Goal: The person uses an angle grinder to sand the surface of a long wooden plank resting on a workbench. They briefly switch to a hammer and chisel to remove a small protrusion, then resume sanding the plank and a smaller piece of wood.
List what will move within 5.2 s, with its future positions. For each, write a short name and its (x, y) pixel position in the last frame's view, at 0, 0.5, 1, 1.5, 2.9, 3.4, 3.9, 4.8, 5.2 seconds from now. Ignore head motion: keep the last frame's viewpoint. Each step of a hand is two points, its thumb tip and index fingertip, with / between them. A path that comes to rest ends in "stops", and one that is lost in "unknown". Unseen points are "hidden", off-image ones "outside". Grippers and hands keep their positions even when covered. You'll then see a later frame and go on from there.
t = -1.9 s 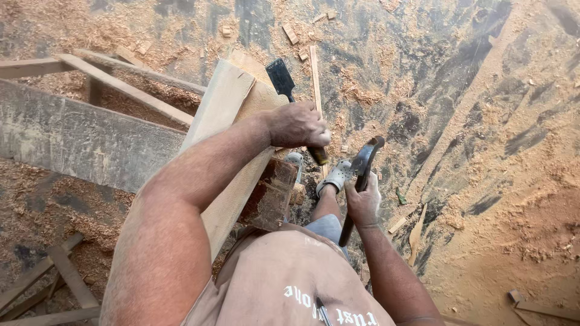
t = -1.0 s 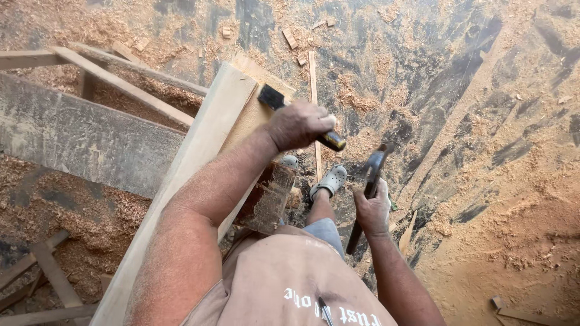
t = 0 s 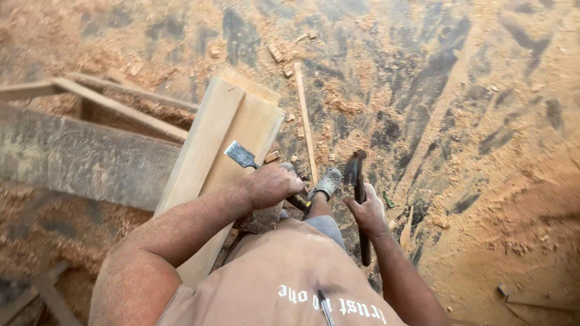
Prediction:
wide chisel with black and yellow handle: (268, 177) (277, 125) (235, 75) hidden (418, 183) outside outside outside outside
claw hammer: (361, 199) (366, 214) (348, 164) (270, 106) outside outside outside outside outside
left hand: (292, 194)/(292, 192) (306, 130)/(299, 129) (254, 77)/(250, 66) (267, 93)/(263, 81) (414, 201)/(421, 184) (560, 293)/(567, 287) outside outside outside
right hand: (345, 198)/(355, 189) (347, 214)/(358, 204) (330, 170)/(344, 156) (283, 126)/(284, 107) outside outside outside outside outside

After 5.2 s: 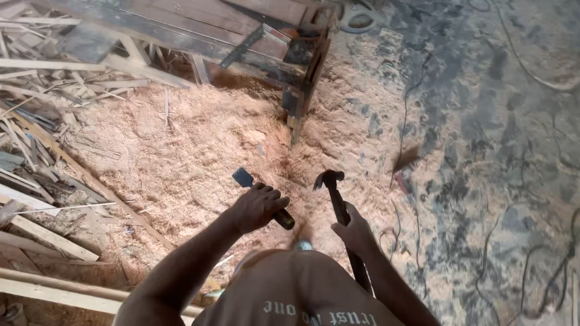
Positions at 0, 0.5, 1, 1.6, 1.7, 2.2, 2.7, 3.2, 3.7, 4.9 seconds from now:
wide chisel with black and yellow handle: (264, 199) (257, 95) (240, 47) hidden hidden hidden hidden hidden hidden hidden
claw hammer: (344, 222) (321, 115) (293, 53) hidden hidden hidden hidden hidden hidden hidden
left hand: (281, 210)/(285, 206) (268, 102)/(270, 100) (247, 59)/(256, 53) (318, 91)/(332, 81) (347, 115)/(365, 106) (448, 280)/(484, 309) outside outside outside outside
right hand: (333, 228)/(344, 206) (314, 115)/(318, 99) (285, 55)/(289, 42) (361, 146)/(381, 138) (376, 174)/(398, 169) outside outside outside outside outside

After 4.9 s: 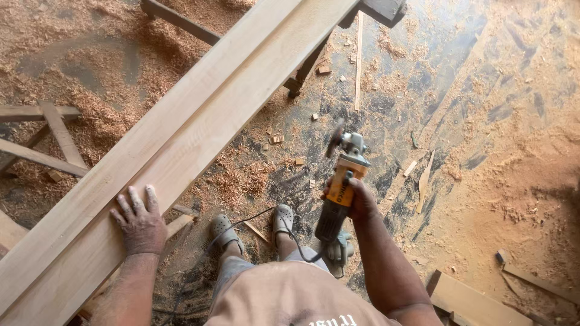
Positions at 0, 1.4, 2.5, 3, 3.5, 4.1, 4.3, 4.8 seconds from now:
long wooden plank: (177, 149) (144, 216) (144, 216) (144, 216) (127, 246) (104, 276) (91, 294) outside
orange and black angle grinder: (343, 186) (141, 229) outside outside outside outside outside outside
left hand: (155, 209)/(147, 185) (204, 288)/(202, 245) outside outside outside outside outside outside
right hand: (349, 181)/(335, 171) (138, 249)/(132, 213) outside outside outside/(98, 303) outside outside outside

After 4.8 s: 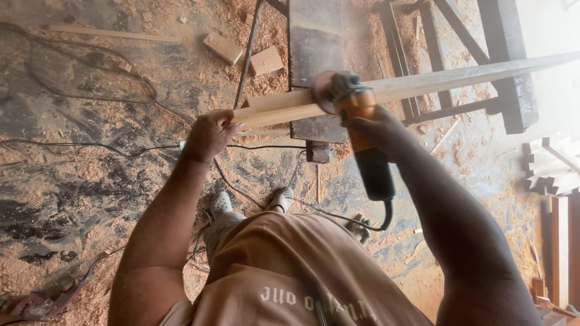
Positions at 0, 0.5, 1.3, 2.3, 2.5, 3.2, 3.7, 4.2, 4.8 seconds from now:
long wooden plank: (394, 89) (404, 84) (397, 85) (397, 92) (414, 80) (433, 75) (450, 78) (484, 68) (497, 66)
orange and black angle grinder: (362, 131) (391, 127) (327, 137) (503, 93) (479, 93) (401, 115) (493, 105) (538, 91) (480, 94)
left hand: (239, 122)/(233, 128) (237, 123)/(235, 124) (214, 92)/(219, 102) (233, 135)/(225, 107) (254, 130)/(240, 104) (280, 116)/(264, 89) (320, 112)/(300, 78) (364, 105)/(353, 80) (370, 105)/(354, 81)
right hand: (346, 125)/(350, 118) (381, 115)/(383, 110) (310, 139)/(311, 124) (492, 78)/(492, 80) (471, 85)/(471, 83) (391, 119)/(396, 106) (486, 100)/(488, 95) (528, 79)/(524, 80) (477, 95)/(473, 87)

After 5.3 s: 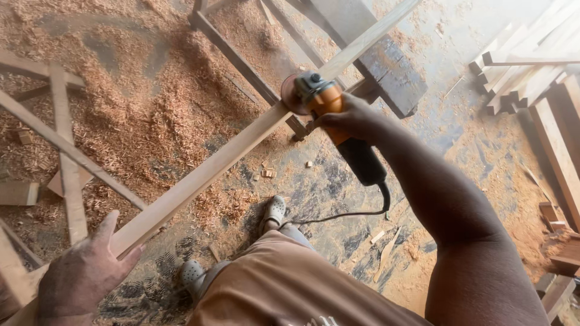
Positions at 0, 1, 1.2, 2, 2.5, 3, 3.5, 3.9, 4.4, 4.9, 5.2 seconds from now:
long wooden plank: (227, 158) (254, 132) (239, 145) (316, 77) (306, 90) (304, 94) (307, 91) (312, 88) (277, 112) (277, 112) (268, 119)
orange and black angle grinder: (337, 124) (363, 86) (330, 120) (435, 16) outside (441, 10) (451, 4) outside (395, 58) (400, 58) (437, 35)
left hand: (139, 247)/(109, 214) (189, 200)/(163, 184) (191, 198)/(160, 175) (263, 135)/(241, 116) (254, 150)/(237, 136) (260, 160)/(246, 135) (263, 139)/(243, 126) (275, 133)/(253, 120) (294, 78)/(252, 59) (306, 80)/(264, 59) (297, 104)/(274, 92)
right hand: (318, 125)/(325, 108) (348, 87)/(351, 75) (313, 129)/(319, 109) (424, 8)/(422, 9) outside (431, 9)/(425, 7) outside outside (382, 60)/(378, 48) (387, 55)/(379, 44) (431, 21)/(424, 24)

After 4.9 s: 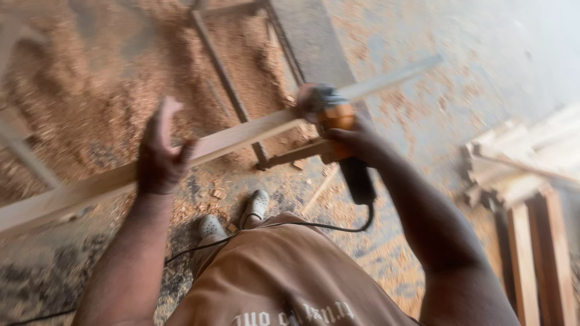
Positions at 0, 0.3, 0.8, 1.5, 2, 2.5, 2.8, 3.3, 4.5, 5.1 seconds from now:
long wooden plank: (204, 149) (196, 152) (199, 112) (165, 117) stops
orange and black angle grinder: (344, 140) (403, 124) (367, 153) (297, 81) (331, 92) (285, 98) (242, 106) (194, 137) (195, 204) (266, 181)
black power cord: (254, 228) (254, 228) (254, 228) (254, 228) (254, 228) (132, 229) (55, 272) outside outside outside
left hand: (194, 142)/(169, 98) (212, 153)/(192, 132) (183, 89)/(159, 66) (208, 118)/(200, 129) (208, 129)/(205, 134) (95, 257)/(83, 261) outside outside (212, 265)/(172, 236) (297, 222)/(276, 194)
right hand: (329, 134)/(330, 117) (400, 109)/(395, 109) (366, 148)/(365, 141) (290, 86)/(287, 84) (328, 79)/(326, 77) (273, 87)/(269, 97) (227, 105)/(231, 111) (177, 128)/(181, 127) (187, 203)/(193, 187) (257, 182)/(260, 167)

